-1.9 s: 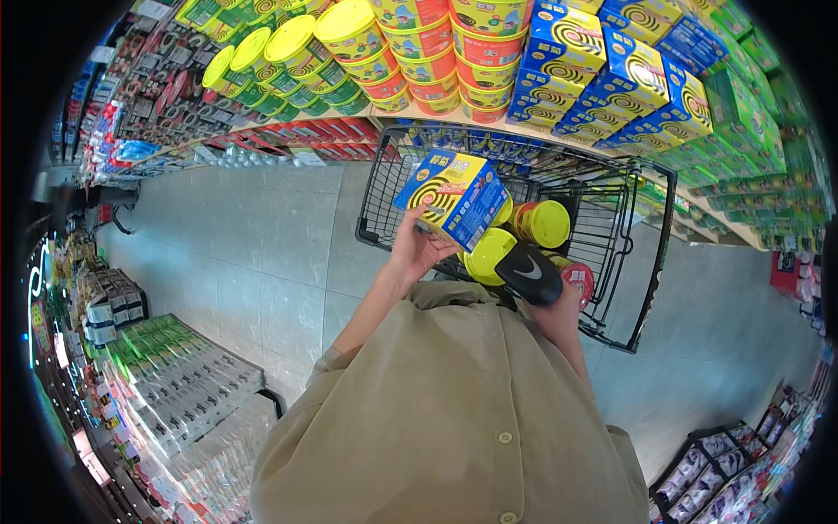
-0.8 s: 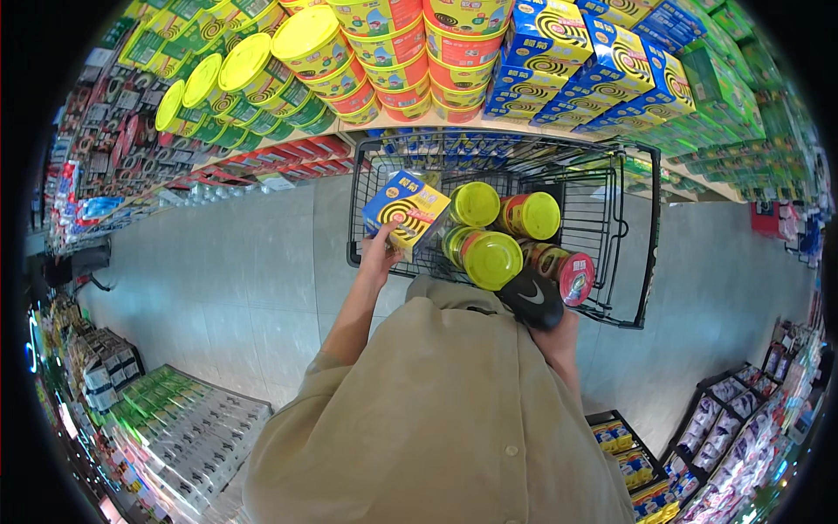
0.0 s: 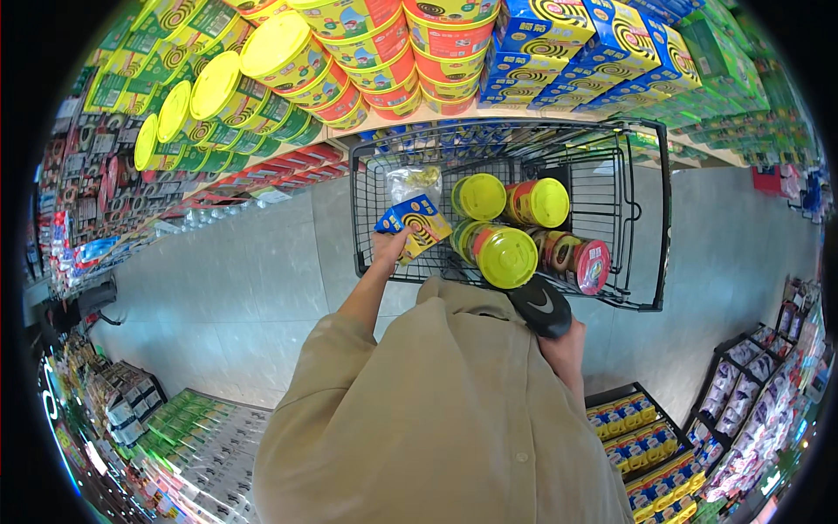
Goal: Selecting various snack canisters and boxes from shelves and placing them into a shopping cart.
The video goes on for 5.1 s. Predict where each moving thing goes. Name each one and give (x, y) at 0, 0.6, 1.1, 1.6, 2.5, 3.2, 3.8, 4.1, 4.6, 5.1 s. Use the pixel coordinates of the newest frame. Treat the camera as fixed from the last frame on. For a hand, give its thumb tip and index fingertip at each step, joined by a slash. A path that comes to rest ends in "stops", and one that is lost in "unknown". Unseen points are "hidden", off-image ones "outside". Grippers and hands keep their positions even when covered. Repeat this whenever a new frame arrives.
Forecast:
blue and yellow mosquito coil box: (414, 225) (473, 154) (529, 158) (524, 161) (505, 170) (528, 168) stops
black handheld barcode scanner: (540, 305) (552, 303) (568, 313) (577, 320) (591, 334) (617, 308) (607, 303) (607, 300) (605, 313) (611, 331)
black wire shopping cart: (513, 212) (513, 212) (513, 212) (513, 212) (513, 212) (513, 212) (513, 212) (513, 212) (513, 212) (537, 231)
clear plastic bag with contents: (414, 183) (414, 183) (414, 183) (414, 183) (414, 183) (409, 192) (483, 190) stops
left hand: (414, 227)/(387, 231) (477, 181)/(453, 124) (515, 181)/(530, 137) (515, 184)/(520, 141) (500, 188)/(509, 167) (447, 209)/(439, 198) (443, 289)/(425, 281) (449, 292)/(433, 283) (458, 301)/(442, 291) (471, 311)/(458, 301)
right hand: (539, 321)/(547, 303) (551, 318)/(561, 300) (568, 329)/(578, 315) (574, 336)/(584, 324) (585, 342)/(592, 330) (614, 321)/(621, 309) (607, 317)/(618, 301) (606, 313)/(617, 309) (606, 327)/(616, 322) (613, 345)/(620, 341)

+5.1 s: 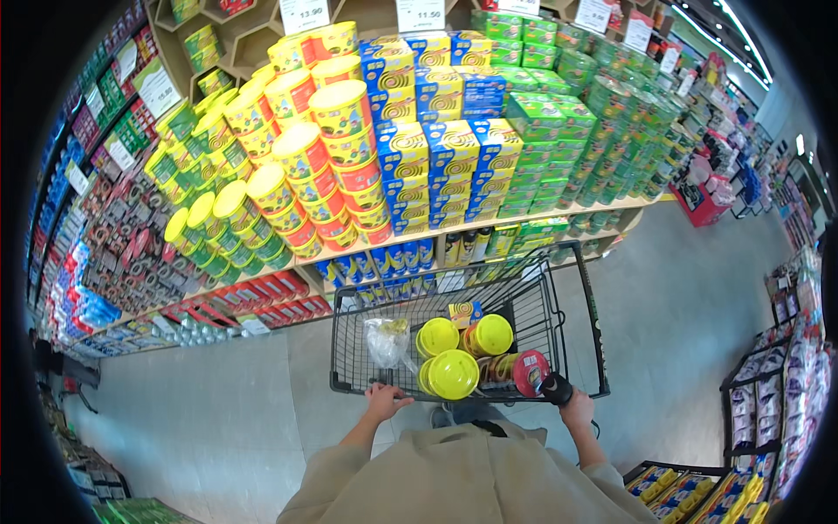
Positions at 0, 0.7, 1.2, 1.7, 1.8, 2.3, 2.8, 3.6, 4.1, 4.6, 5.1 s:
black handheld barcode scanner: (555, 389) (577, 374) (589, 355) (600, 340) (602, 338) (610, 331) (620, 327) (617, 319) (615, 315) stops
black wire shopping cart: (467, 331) (492, 315) (508, 303) (521, 292) (523, 291) (527, 287) (526, 292) (530, 284) (563, 249) stops
left hand: (412, 402)/(402, 397) (438, 390)/(425, 385) (453, 379)/(436, 378) (467, 369)/(450, 365) (469, 367)/(452, 363) (459, 367)/(460, 359) (471, 364)/(472, 361) (480, 348)/(466, 340) (541, 157)/(523, 173) (533, 116)/(520, 136) (529, 127)/(517, 147)
right hand: (564, 401)/(569, 394) (582, 386)/(590, 379) (597, 365)/(602, 359) (609, 350)/(611, 341) (611, 349)/(613, 339) (616, 342)/(620, 335) (620, 336)/(627, 329) (618, 330)/(626, 321) (616, 327)/(624, 319) stops

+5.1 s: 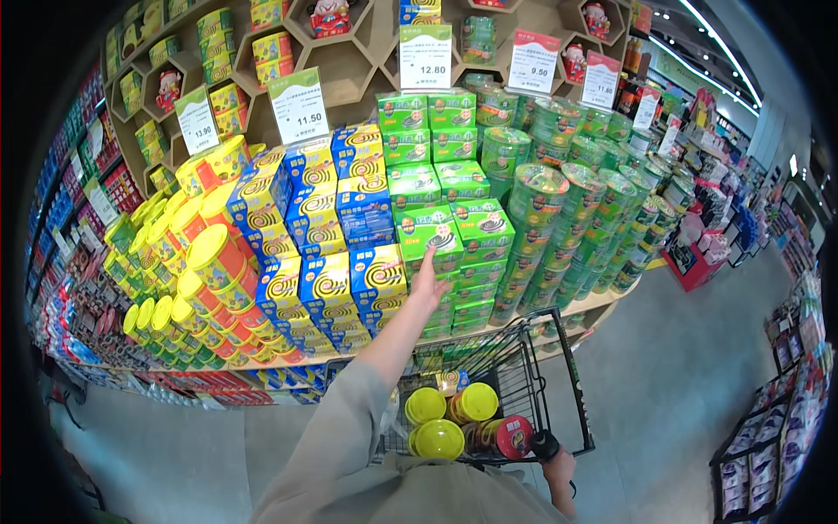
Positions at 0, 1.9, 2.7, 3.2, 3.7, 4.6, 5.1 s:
green mosquito coil box: (429, 238) (398, 319) (375, 448) (388, 449) (401, 414) (454, 367) (473, 368)
black handheld barcode scanner: (545, 445) (547, 446) (483, 435) (473, 436) (486, 446) (495, 474) (502, 481)
left hand: (433, 246)/(431, 264) (357, 325)/(395, 310) (356, 405)/(386, 416) (374, 415)/(403, 421) (372, 396)/(388, 399) (453, 388)/(453, 348) (465, 388)/(474, 354)
right hand: (540, 460)/(554, 452) (547, 459)/(558, 449) (479, 453)/(479, 429) (467, 453)/(469, 433) (484, 460)/(494, 444) (499, 487)/(508, 479) (504, 492)/(513, 484)

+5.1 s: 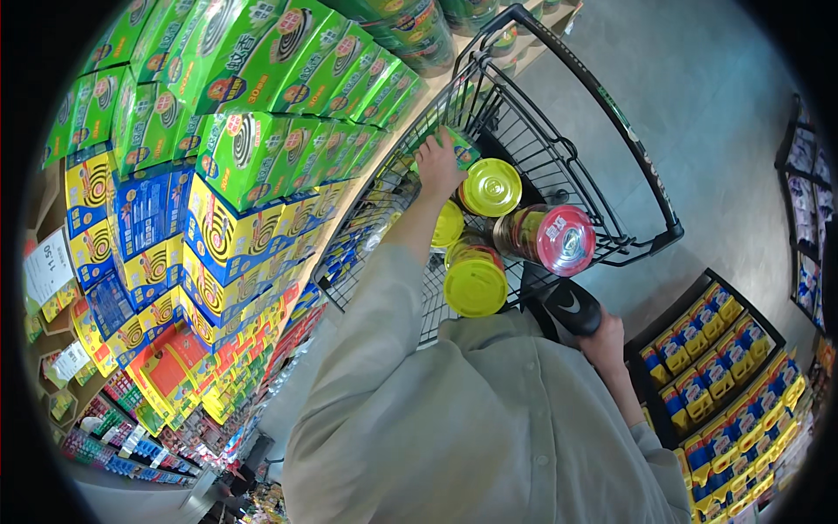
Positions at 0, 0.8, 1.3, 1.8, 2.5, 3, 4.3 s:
black handheld barcode scanner: (571, 307) (578, 289) (525, 292) (491, 307) (505, 289) (510, 274) (505, 269)
left hand: (462, 174)/(442, 128) (461, 202)/(448, 190) (415, 305)/(415, 303) (431, 309)/(432, 306) (394, 287)/(393, 287) (250, 279)/(271, 260) (208, 289)/(226, 270)
right hand: (579, 325)/(586, 307) (584, 307)/(588, 288) (539, 310)/(538, 285) (503, 321)/(505, 300) (520, 308)/(514, 283) (524, 293)/(520, 268) (519, 288)/(516, 260)

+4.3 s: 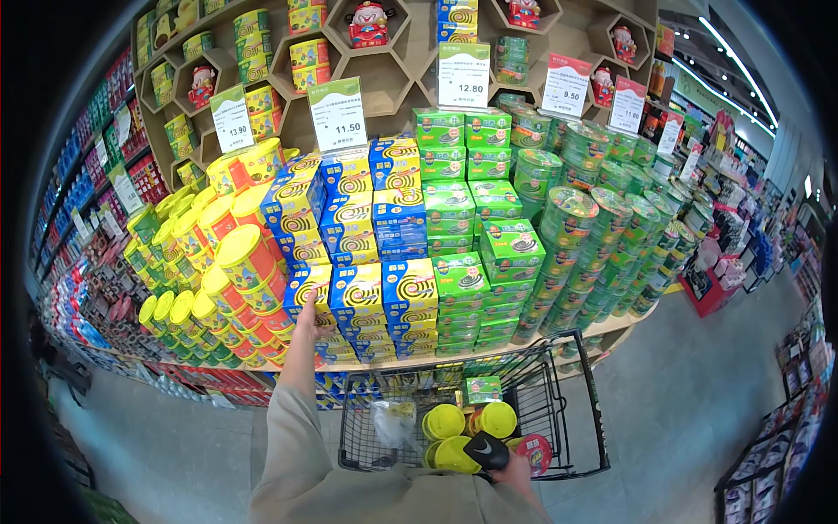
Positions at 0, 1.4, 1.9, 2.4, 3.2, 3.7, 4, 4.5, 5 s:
blue and yellow mosquito coil box: (309, 291) (306, 294) (306, 297) (303, 300) (301, 309) (302, 315) (301, 317) (297, 320) (335, 367)
left hand: (313, 287)/(323, 299) (310, 300)/(323, 309) (310, 305)/(321, 314) (309, 310)/(319, 316) (306, 317)/(317, 318) (294, 323)/(314, 318) (292, 330)/(310, 320) (282, 335)/(303, 325) (306, 374)/(330, 365)

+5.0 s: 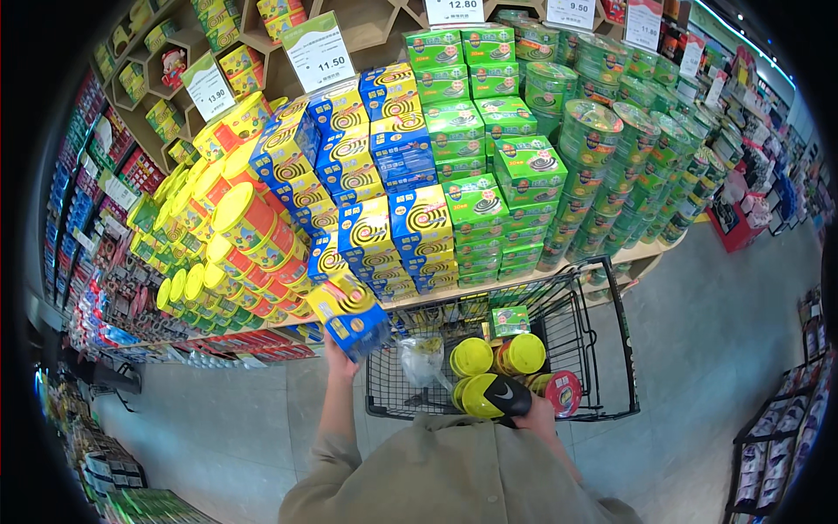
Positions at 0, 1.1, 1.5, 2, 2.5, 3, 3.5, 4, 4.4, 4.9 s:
blue and yellow mosquito coil box: (348, 314) (436, 355) (437, 356) (460, 350) (500, 316) (523, 309) (528, 310) stops
black handheld barcode scanner: (508, 396) (513, 392) (495, 407) (508, 408) (528, 412) (532, 419) (545, 427) (548, 417) (534, 403) (523, 403)
left hand: (322, 325)/(346, 311) (400, 354)/(430, 349) (404, 357)/(435, 353) (449, 356)/(451, 360) (494, 322)/(479, 327) (528, 323)/(511, 289) (520, 328)/(526, 290) (496, 344)/(496, 316) (400, 403)/(388, 401) (414, 417)/(395, 412)
right hand: (510, 412)/(520, 395) (518, 407)/(520, 387) (502, 417)/(509, 405) (514, 418)/(521, 405) (530, 426)/(539, 410) (532, 433)/(544, 418) (544, 441)/(557, 429) (549, 430)/(559, 418) (539, 417)/(547, 402) (531, 415)/(534, 398)

